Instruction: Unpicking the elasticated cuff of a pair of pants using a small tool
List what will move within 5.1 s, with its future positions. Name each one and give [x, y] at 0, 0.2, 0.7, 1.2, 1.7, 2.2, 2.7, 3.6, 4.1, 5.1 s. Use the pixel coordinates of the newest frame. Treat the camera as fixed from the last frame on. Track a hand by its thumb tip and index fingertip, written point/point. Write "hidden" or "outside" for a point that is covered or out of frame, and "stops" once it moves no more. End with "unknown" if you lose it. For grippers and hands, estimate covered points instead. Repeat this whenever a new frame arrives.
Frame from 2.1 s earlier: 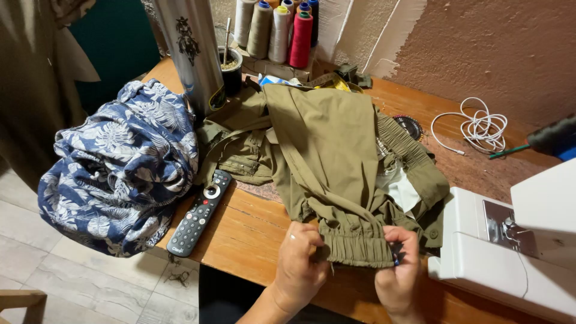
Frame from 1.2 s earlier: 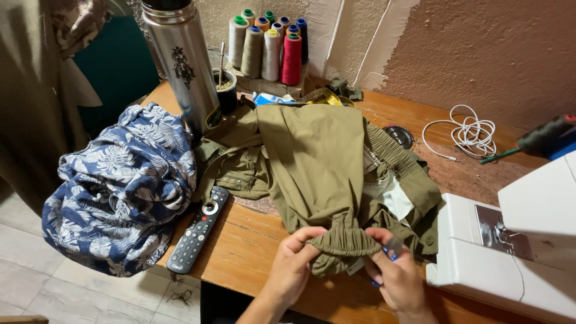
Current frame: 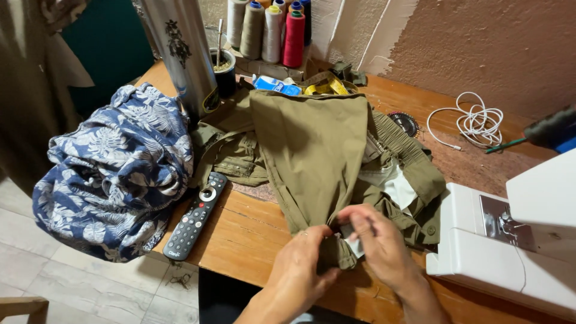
small blue thread snips: [377, 244] [386, 254] [388, 263] [390, 273] [362, 274] [353, 279] [379, 292] [377, 256] [382, 255] [356, 281]
left hand: [335, 272]/[328, 232] [326, 271]/[324, 254] [341, 276]/[346, 268] [340, 272]/[347, 266] [332, 266]/[334, 268] [333, 265]/[336, 270] [336, 270]/[342, 268] [337, 271]/[335, 261] [322, 254]/[324, 259] [332, 256]/[335, 258]
right hand: [354, 218]/[338, 217] [361, 242]/[354, 237] [361, 259]/[364, 261] [358, 276]/[363, 267] [361, 277]/[352, 286] [352, 283]/[355, 286] [357, 284]/[359, 290] [359, 254]/[360, 258] [362, 252]/[365, 259] [342, 270]/[348, 278]

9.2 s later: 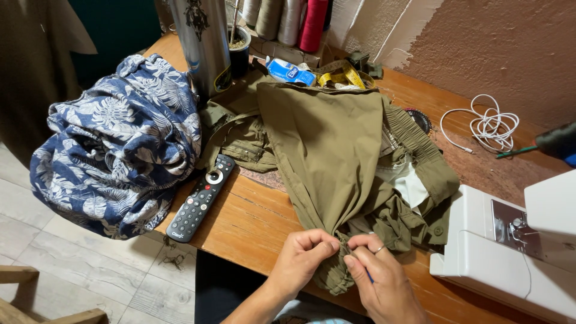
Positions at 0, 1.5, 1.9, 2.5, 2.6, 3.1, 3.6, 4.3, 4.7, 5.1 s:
olive green pants: [332, 161] [332, 164] [332, 163] [332, 164] [331, 164] [331, 166] [333, 171] stops
small blue thread snips: [365, 271] [370, 258] [373, 278] [370, 272] [378, 273] [376, 273] [383, 315] [409, 308] stops
left hand: [337, 244]/[339, 250] [338, 252]/[336, 254] [333, 248]/[336, 250] [346, 275]/[347, 256] [345, 283]/[349, 266] [322, 295]/[323, 278] [311, 292]/[298, 305] [301, 285]/[285, 299] [298, 282]/[282, 298] [296, 279]/[283, 297]
right hand: [350, 258]/[353, 267] [361, 253]/[352, 261] [353, 266]/[355, 275] [366, 247]/[358, 257] [367, 245]/[353, 245] [357, 269]/[357, 266] [359, 302]/[363, 288] [374, 290]/[384, 289] [375, 283]/[385, 291] [374, 284]/[386, 290]

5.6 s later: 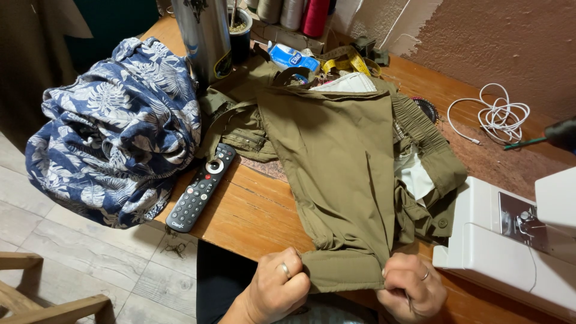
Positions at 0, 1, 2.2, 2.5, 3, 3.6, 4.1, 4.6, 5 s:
small blue thread snips: [409, 301] [395, 310] [392, 306] [393, 306] [393, 305] [401, 305] [411, 305] [388, 270] [375, 249]
left hand: [301, 272]/[287, 289] [326, 275]/[338, 276] [320, 272]/[338, 262] [322, 271]/[339, 263] [320, 272]/[338, 261] [339, 276]/[344, 272] [328, 278]/[343, 269] [317, 277]/[336, 263] [330, 266]/[328, 268]
right hand: [376, 278]/[387, 281] [375, 296]/[374, 278] [374, 289]/[372, 277] [375, 290]/[373, 276] [373, 288]/[373, 276] [376, 282]/[389, 284] [380, 279]/[396, 282] [372, 279]/[360, 256] [355, 250]/[355, 246]

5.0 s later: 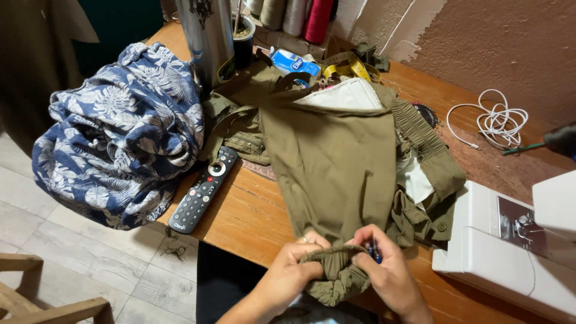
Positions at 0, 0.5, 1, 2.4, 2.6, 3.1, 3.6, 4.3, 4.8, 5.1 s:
small blue thread snips: [374, 252] [370, 269] [382, 261] [372, 287] [372, 287] [374, 290] [374, 289] [370, 289] [372, 282] [372, 283]
left hand: [330, 268]/[328, 271] [327, 283]/[336, 271] [340, 262]/[340, 261] [344, 262]/[347, 271] stops
right hand: [354, 253]/[355, 249] [344, 262]/[346, 257] [374, 257]/[359, 241] [358, 283]/[360, 302] [358, 282]/[358, 300] [356, 285]/[362, 303] [356, 283]/[361, 304] [359, 272]/[359, 299] [352, 276]/[352, 279] [355, 275]/[356, 283]

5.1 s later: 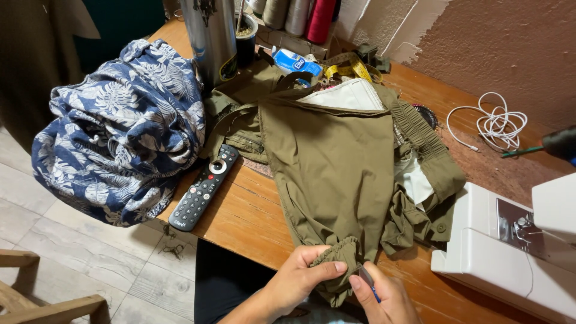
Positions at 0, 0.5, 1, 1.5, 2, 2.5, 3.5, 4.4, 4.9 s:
small blue thread snips: [370, 284] [395, 288] [386, 295] [381, 310] [398, 286] [415, 262] hidden hidden [383, 267]
left hand: [344, 266]/[344, 271] [344, 265]/[347, 273] [349, 268]/[341, 282] [355, 255]/[341, 273] [351, 245]/[339, 260] [348, 268]/[349, 265] [351, 252]/[334, 260] [339, 291]/[330, 278] [338, 275]/[317, 270]
right hand: [353, 277]/[355, 285] [363, 280]/[359, 257] [367, 278]/[365, 274] [365, 297]/[358, 301] [382, 261]/[379, 266] [403, 255]/[401, 261] [358, 271]/[354, 279] [404, 250]/[395, 255] [364, 263]/[354, 247]

